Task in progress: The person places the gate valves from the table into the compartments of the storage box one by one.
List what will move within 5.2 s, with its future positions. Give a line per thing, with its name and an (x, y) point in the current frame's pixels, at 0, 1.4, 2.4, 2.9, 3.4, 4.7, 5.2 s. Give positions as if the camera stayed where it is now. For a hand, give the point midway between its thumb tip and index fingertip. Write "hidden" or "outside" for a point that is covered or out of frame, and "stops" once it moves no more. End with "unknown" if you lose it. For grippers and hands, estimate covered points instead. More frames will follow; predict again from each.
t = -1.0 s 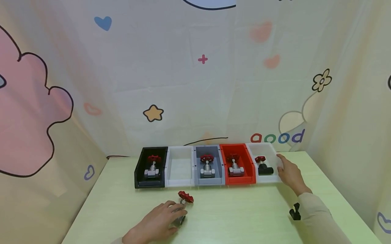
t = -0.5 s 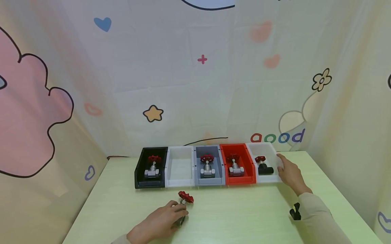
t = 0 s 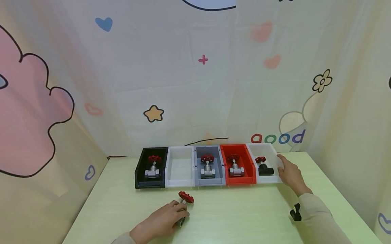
silver gate valve with red handwheel: (183, 205) (181, 200) (176, 182) (177, 172) (179, 165) stops
left hand: (187, 215) (183, 207) (181, 188) (183, 178) (186, 170) (187, 167) (189, 168)

